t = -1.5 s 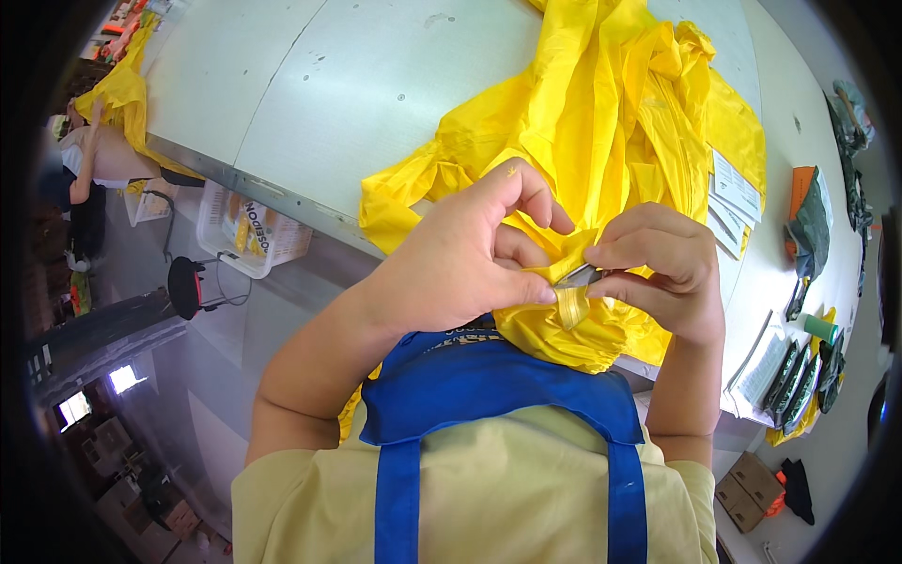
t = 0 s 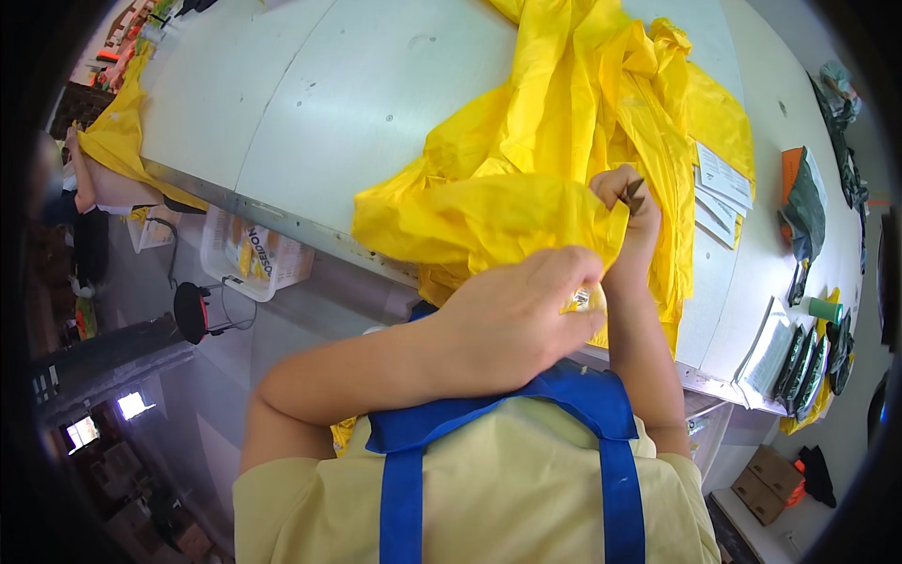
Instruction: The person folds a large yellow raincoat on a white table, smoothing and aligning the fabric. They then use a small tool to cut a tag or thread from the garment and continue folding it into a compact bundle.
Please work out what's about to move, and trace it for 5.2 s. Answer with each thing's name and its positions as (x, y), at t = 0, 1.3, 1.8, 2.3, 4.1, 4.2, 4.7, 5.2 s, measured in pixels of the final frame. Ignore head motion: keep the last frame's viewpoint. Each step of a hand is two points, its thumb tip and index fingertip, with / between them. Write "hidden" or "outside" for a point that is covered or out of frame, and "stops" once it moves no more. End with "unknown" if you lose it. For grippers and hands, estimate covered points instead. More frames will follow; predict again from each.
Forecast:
large yellow raincoat: (564, 155) (542, 163) (567, 156) (550, 160) (561, 180) (561, 180) (571, 181) (575, 178)
small metal thread snips: (633, 197) hidden (755, 206) hidden (646, 330) (643, 333) (683, 279) (732, 278)
left hand: (580, 329)/(589, 311) (569, 169)/(560, 162) (460, 125)/(465, 121) (625, 291)/(639, 266) (624, 278)/(635, 256) (623, 278)/(634, 258) (632, 279)/(646, 256) (626, 277)/(642, 256)
right hand: (576, 203)/(609, 206) (601, 215)/(600, 201) (726, 183)/(731, 174) (533, 279)/(524, 250) (658, 312)/(663, 296) (650, 319)/(656, 304) (678, 295)/(695, 267) (720, 295)/(722, 252)

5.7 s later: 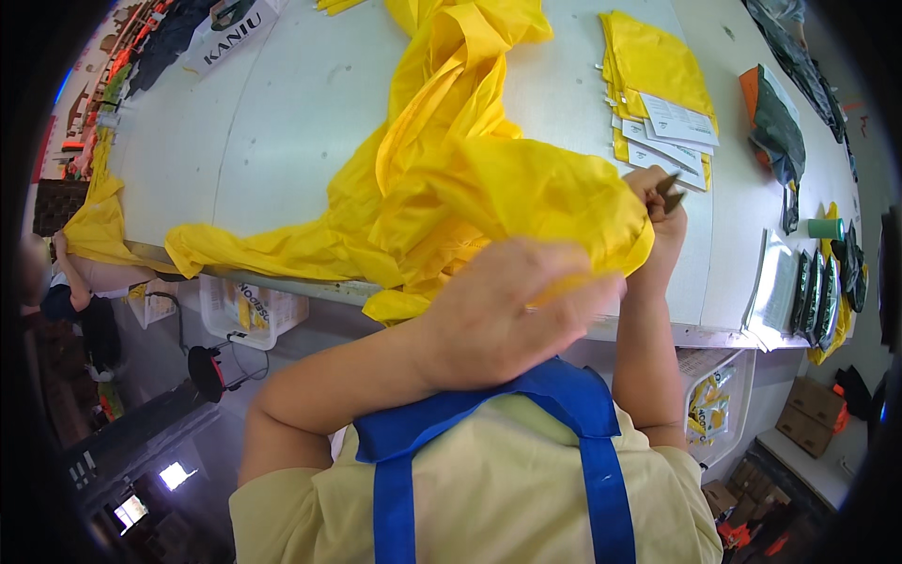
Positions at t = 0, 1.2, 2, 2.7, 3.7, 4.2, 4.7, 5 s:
large yellow raincoat: (451, 183) (483, 170) (460, 175) (470, 156) (464, 145) stops
small metal thread snips: (668, 195) hidden (494, 117) (559, 211) (545, 155) (557, 139) (560, 153) (541, 154)
left hand: (565, 309)/(596, 283) (459, 103)/(436, 83) (394, 137)/(405, 132) (418, 169)/(423, 160) (518, 190)/(525, 179) (512, 193)/(524, 181) stops
right hand: (601, 198)/(624, 204) (737, 165)/(747, 140) (512, 129)/(501, 116) (552, 196)/(549, 182) (536, 160)/(542, 154) (538, 153)/(543, 163) (559, 162)/(560, 142) (547, 163)/(546, 144)

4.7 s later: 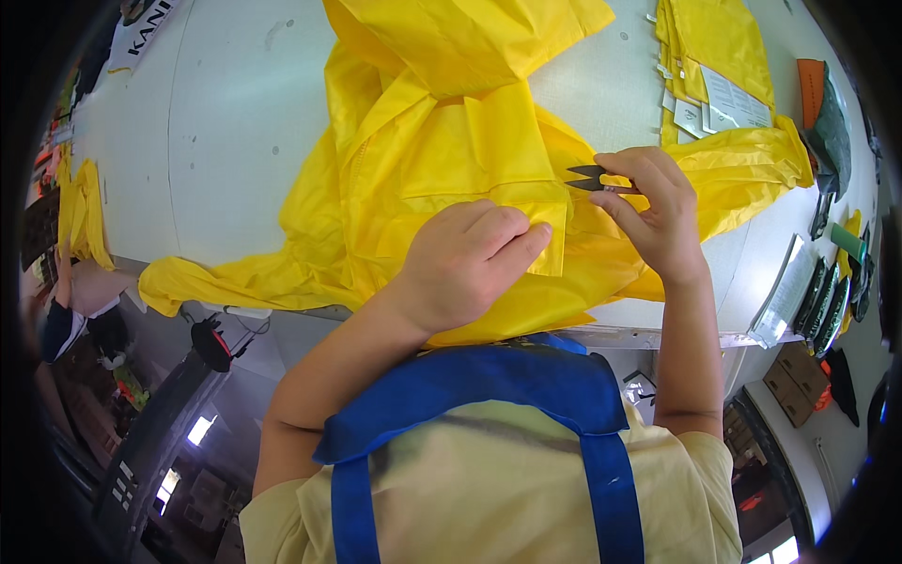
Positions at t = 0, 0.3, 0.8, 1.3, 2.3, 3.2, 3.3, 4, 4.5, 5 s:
large yellow raincoat: (458, 176) (460, 175) (462, 174) (466, 173) (465, 174) (456, 179) (459, 155) (430, 208) (423, 208) (425, 192)
small metal thread snips: (603, 180) (576, 181) (611, 171) (589, 201) (592, 203) (595, 178) (598, 177) (472, 156) (454, 166) (487, 143)
left hand: (526, 252)/(549, 235) (525, 253)/(550, 235) (520, 253)/(545, 235) (507, 249)/(545, 232) (514, 249)/(544, 232) (535, 283)/(550, 255) (487, 234)/(485, 182) (388, 182)/(391, 146) (398, 187)/(385, 136) (419, 200)/(394, 148)
right hand: (599, 193)/(606, 165) (583, 194)/(587, 168) (608, 195)/(613, 169) (581, 218)/(581, 194) (584, 218)/(585, 198) (589, 193)/(592, 172) (591, 197)/(595, 170) (474, 178)/(482, 144) (467, 187)/(464, 148) (482, 168)/(493, 131)

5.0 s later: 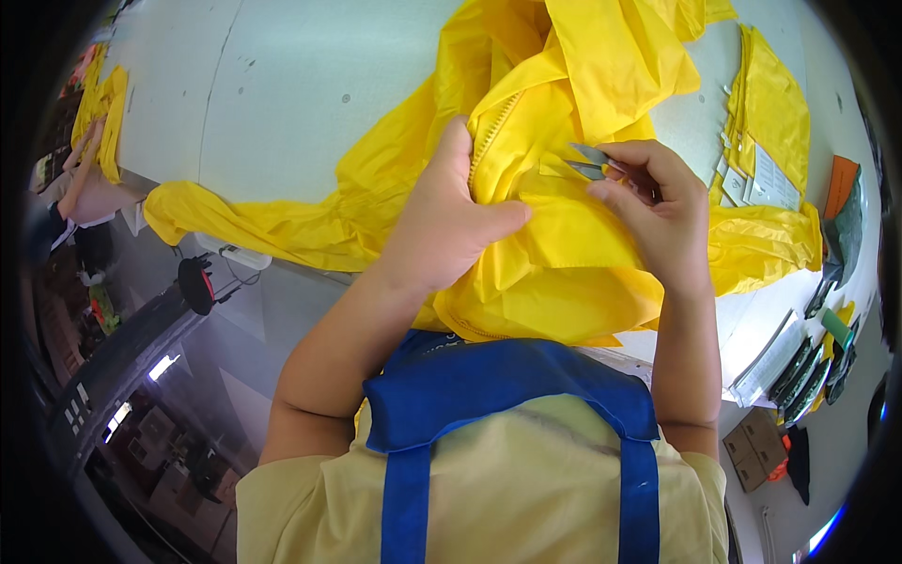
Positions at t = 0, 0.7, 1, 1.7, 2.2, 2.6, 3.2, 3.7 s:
large yellow raincoat: (536, 190) (568, 150) (531, 99) (489, 171) (528, 158) (563, 180) (590, 191) (575, 215)
small metal thread snips: (600, 165) (628, 215) (600, 226) (540, 251) (822, 195) (512, 307) (634, 296) (637, 379)
left hand: (534, 197)/(512, 138) (577, 68)/(599, 57) unknown
right hand: (591, 186)/(607, 156) (622, 220)/(651, 201) (802, 260)/(810, 251) (529, 264)/(548, 226) (801, 203)/(793, 193) (518, 323)/(520, 303) (623, 301)/(642, 294) (602, 358)/(627, 357)

